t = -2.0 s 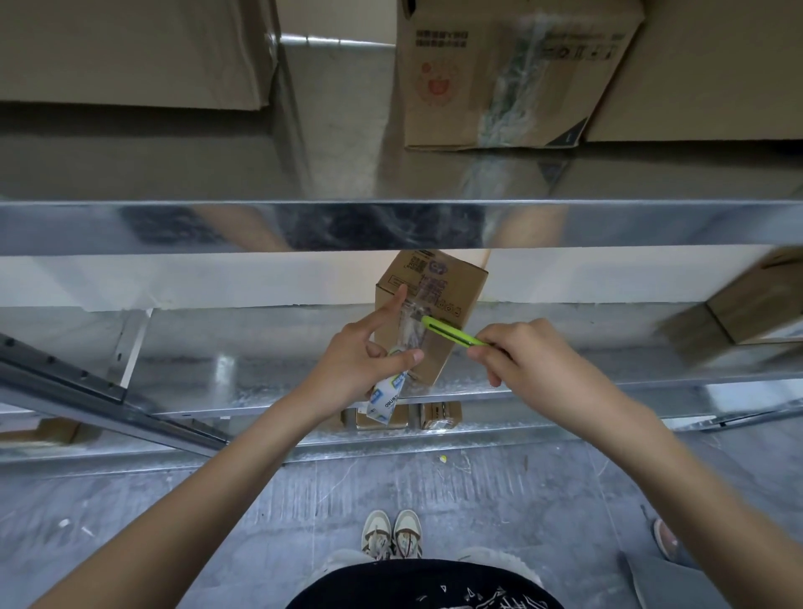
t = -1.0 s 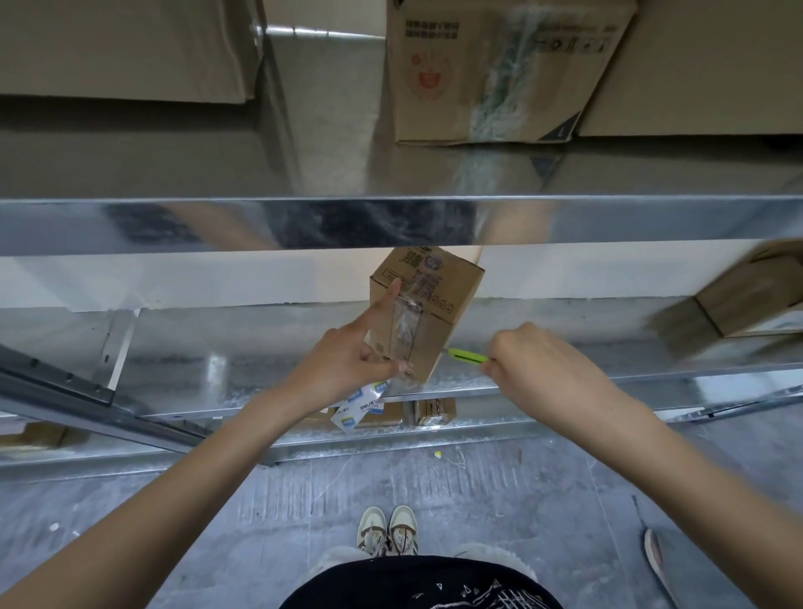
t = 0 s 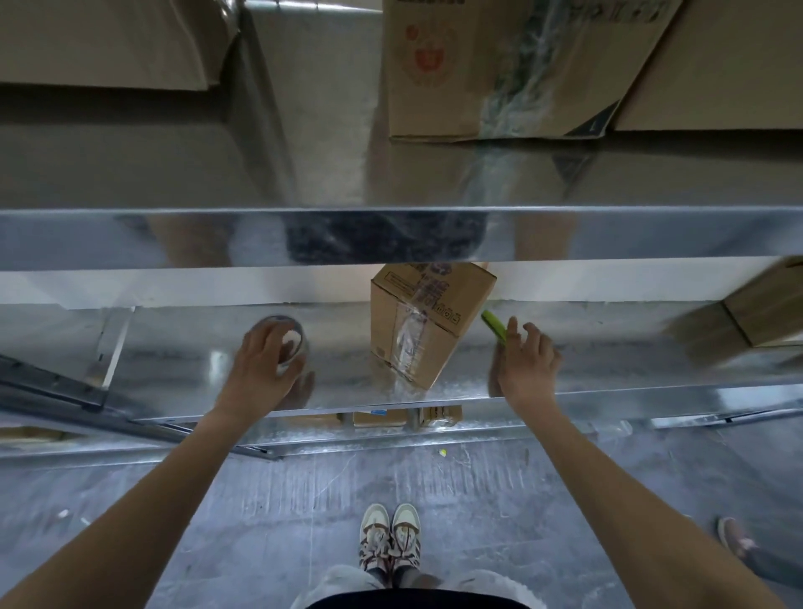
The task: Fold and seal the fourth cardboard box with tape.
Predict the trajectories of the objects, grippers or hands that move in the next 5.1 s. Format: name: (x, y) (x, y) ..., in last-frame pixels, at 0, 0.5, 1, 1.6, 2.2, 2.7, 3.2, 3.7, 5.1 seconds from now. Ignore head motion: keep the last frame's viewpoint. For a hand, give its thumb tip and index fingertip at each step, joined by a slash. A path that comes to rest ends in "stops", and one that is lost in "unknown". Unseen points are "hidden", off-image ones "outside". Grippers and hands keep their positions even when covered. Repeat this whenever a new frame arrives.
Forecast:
small cardboard box with purple print: (427, 323) (386, 359) (374, 384) (380, 379) (381, 379) (381, 377) (408, 329) (399, 348) (397, 353)
green utility knife: (498, 330) (514, 346) stops
left hand: (305, 359)/(294, 340) (389, 295)/(402, 261) (387, 325)/(386, 305) (384, 322)/(385, 307) (377, 322)/(385, 323) (341, 335)/(376, 373) (347, 315)/(361, 326) (333, 342)/(346, 324) (377, 366)/(346, 332)
right hand: (505, 352)/(516, 328) (412, 351)/(441, 312) (413, 316)/(450, 272) (339, 467)/(358, 384) (342, 443)/(341, 410) (358, 445)/(364, 392) (487, 342)/(464, 331) (495, 337)/(475, 329) (420, 303)/(425, 276)

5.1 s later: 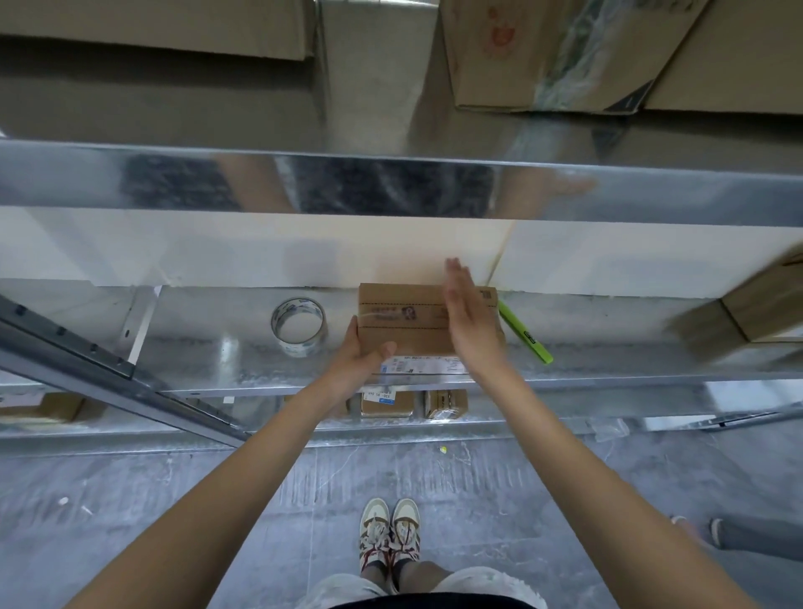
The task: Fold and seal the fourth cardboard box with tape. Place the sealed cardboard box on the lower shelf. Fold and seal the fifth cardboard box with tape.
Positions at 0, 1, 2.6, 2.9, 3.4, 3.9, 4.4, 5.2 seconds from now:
small cardboard box with purple print: (424, 326) (482, 454) (487, 387) (484, 395) stops
plain brown cardboard box: (167, 35) (167, 35) (167, 35) (167, 35) (167, 35) (167, 35) outside (274, 36)
left hand: (401, 342)/(369, 312) (464, 496)/(443, 469) (477, 416)/(472, 385) (470, 431)/(465, 405) unknown
right hand: (446, 281)/(449, 258) (563, 458)/(538, 443) (518, 383)/(513, 385) (529, 394)/(538, 395) unknown

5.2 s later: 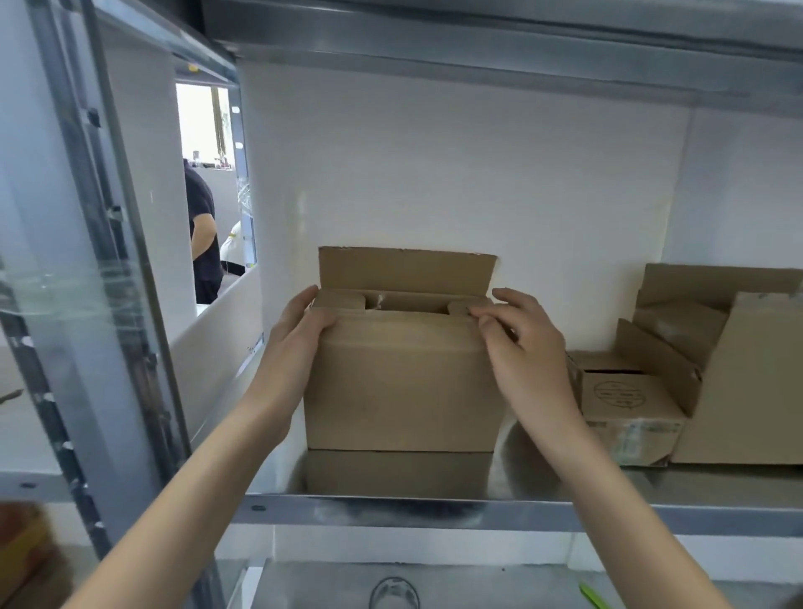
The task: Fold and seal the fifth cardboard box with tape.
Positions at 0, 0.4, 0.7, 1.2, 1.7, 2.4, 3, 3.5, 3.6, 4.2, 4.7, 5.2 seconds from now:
roll of clear tape: (394, 595) (394, 595) (394, 595) (394, 595) (394, 595) (395, 607) outside outside outside (402, 552) (421, 587) (431, 583)
plain brown cardboard box: (401, 374) (426, 392) (425, 394) (427, 384) (423, 387) (420, 386) (392, 510) outside outside outside stops
left hand: (326, 305)/(325, 274) (349, 323)/(354, 289) (353, 323)/(368, 307) (349, 318)/(373, 318) outside outside outside outside outside (396, 559)/(399, 580) (413, 568)/(420, 589) (445, 591)/(438, 572)
right hand: (487, 312)/(462, 306) (490, 321)/(494, 223) (475, 318)/(455, 311) (442, 316)/(489, 351) (446, 365)/(459, 351) (451, 401)/(456, 323) outside/(476, 421) outside outside outside/(443, 589) (432, 555)/(436, 531) (456, 563)/(441, 565)

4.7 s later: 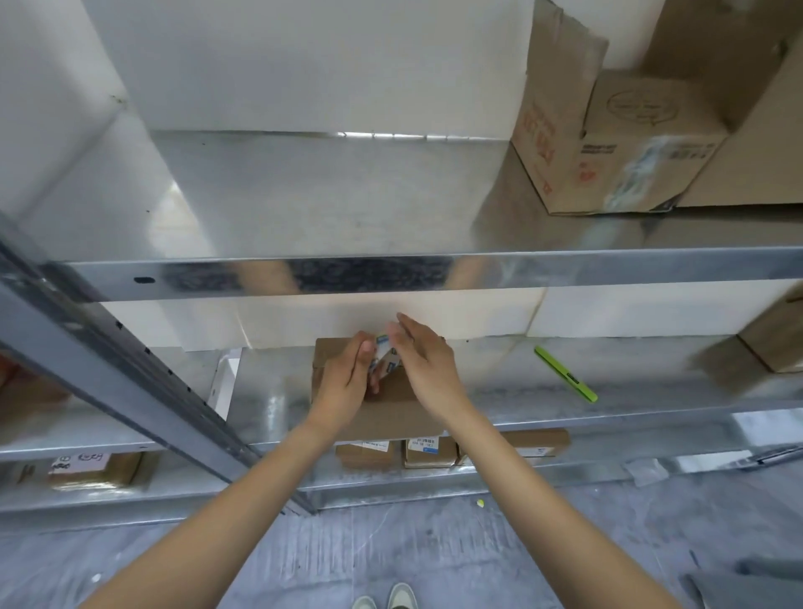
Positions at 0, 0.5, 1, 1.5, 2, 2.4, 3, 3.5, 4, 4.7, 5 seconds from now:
roll of clear tape: (384, 355) (393, 352) (390, 363) (398, 370) (399, 374) (400, 372) (396, 361) (392, 358) stops
left hand: (368, 338)/(379, 355) (403, 354)/(397, 341) (406, 376)/(402, 345) (416, 382)/(413, 349) (416, 388)/(416, 358) (416, 387)/(417, 355) (406, 367)/(412, 348) (403, 361)/(406, 345) (400, 360)/(398, 356) (403, 359)/(395, 356) (403, 366)/(377, 337)
right hand: (391, 327)/(398, 309) (416, 333)/(402, 336) (421, 330)/(412, 344) (420, 337)/(417, 328) (423, 341)/(410, 338) (429, 341)/(422, 336) (426, 347)/(421, 344) (420, 342)/(415, 346) (421, 343)/(417, 341) (433, 338)/(425, 345) (425, 346)/(424, 352)

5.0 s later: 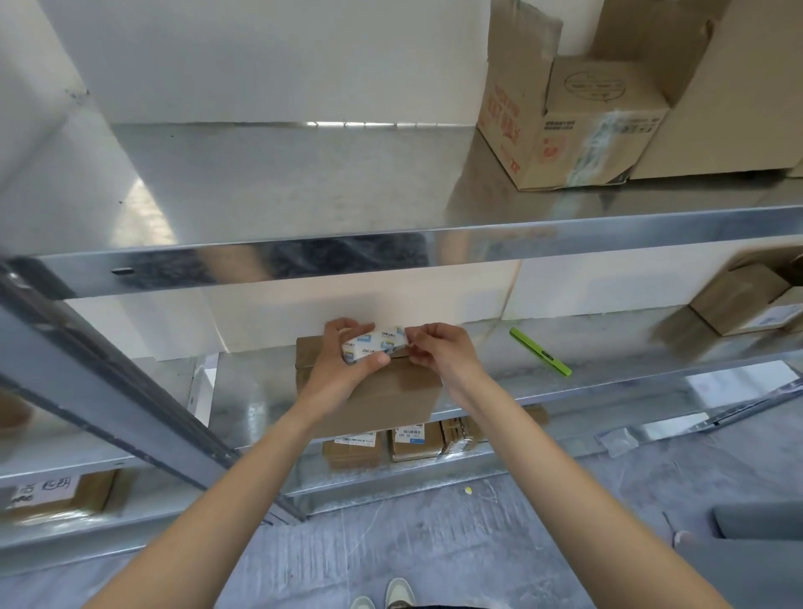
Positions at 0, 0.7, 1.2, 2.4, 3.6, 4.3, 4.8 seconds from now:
roll of clear tape: (375, 343) (364, 344) (368, 346) (370, 341) (291, 364) (279, 379) (279, 386)
left hand: (388, 351)/(360, 326) (352, 348)/(349, 334) (358, 346)/(359, 336) (358, 341)/(361, 331) (245, 351)/(330, 318) (268, 350)/(327, 319) (280, 365)/(319, 323)
right hand: (408, 332)/(408, 337) (439, 341)/(448, 340) (436, 349)/(437, 347) (398, 377)/(419, 339) (393, 388)/(421, 337) (392, 388)/(419, 338) (368, 399)/(420, 337)

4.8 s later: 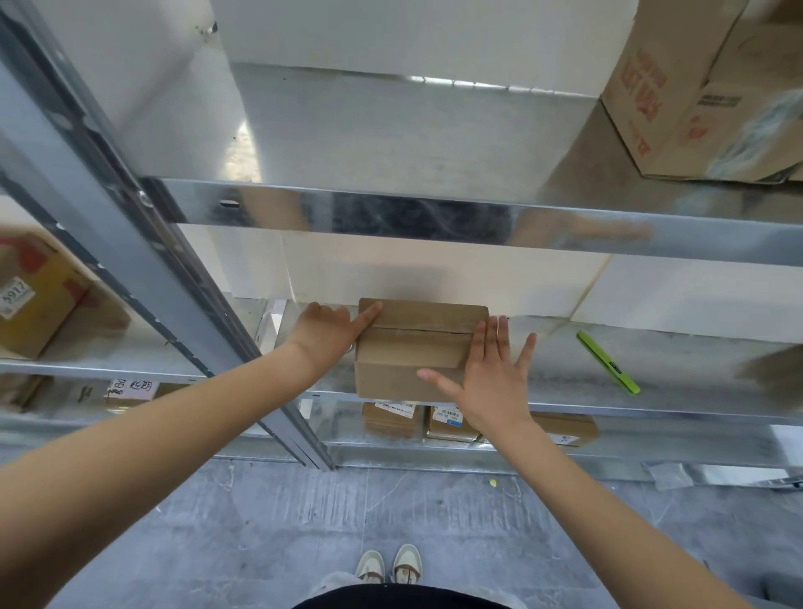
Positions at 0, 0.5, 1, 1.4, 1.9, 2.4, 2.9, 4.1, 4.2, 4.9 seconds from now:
roll of clear tape: (339, 340) (338, 346) (325, 337) (331, 364) (337, 376) (323, 313) (384, 319) (384, 290) (393, 294) (385, 299)
plain brown cardboard box: (419, 350) (419, 350) (424, 342) (431, 345) (425, 342) (393, 332) (402, 347) (438, 332) (444, 330) (443, 326)
left hand: (344, 321)/(387, 287) (336, 330)/(372, 285) (324, 323)/(316, 322) (345, 351)/(311, 372) (351, 387)/(328, 382) (342, 328)/(337, 329) (407, 297)/(358, 251) (369, 296)/(376, 293) (371, 299)/(381, 292) (347, 297)/(366, 269)
right hand: (422, 370)/(484, 320) (341, 373)/(393, 330) (354, 366)/(367, 331) (373, 386)/(392, 332) (372, 384)/(383, 292) (386, 359)/(414, 270) (406, 368)/(446, 292) (460, 354)/(480, 283) (457, 346)/(497, 271) (400, 333)/(453, 279)

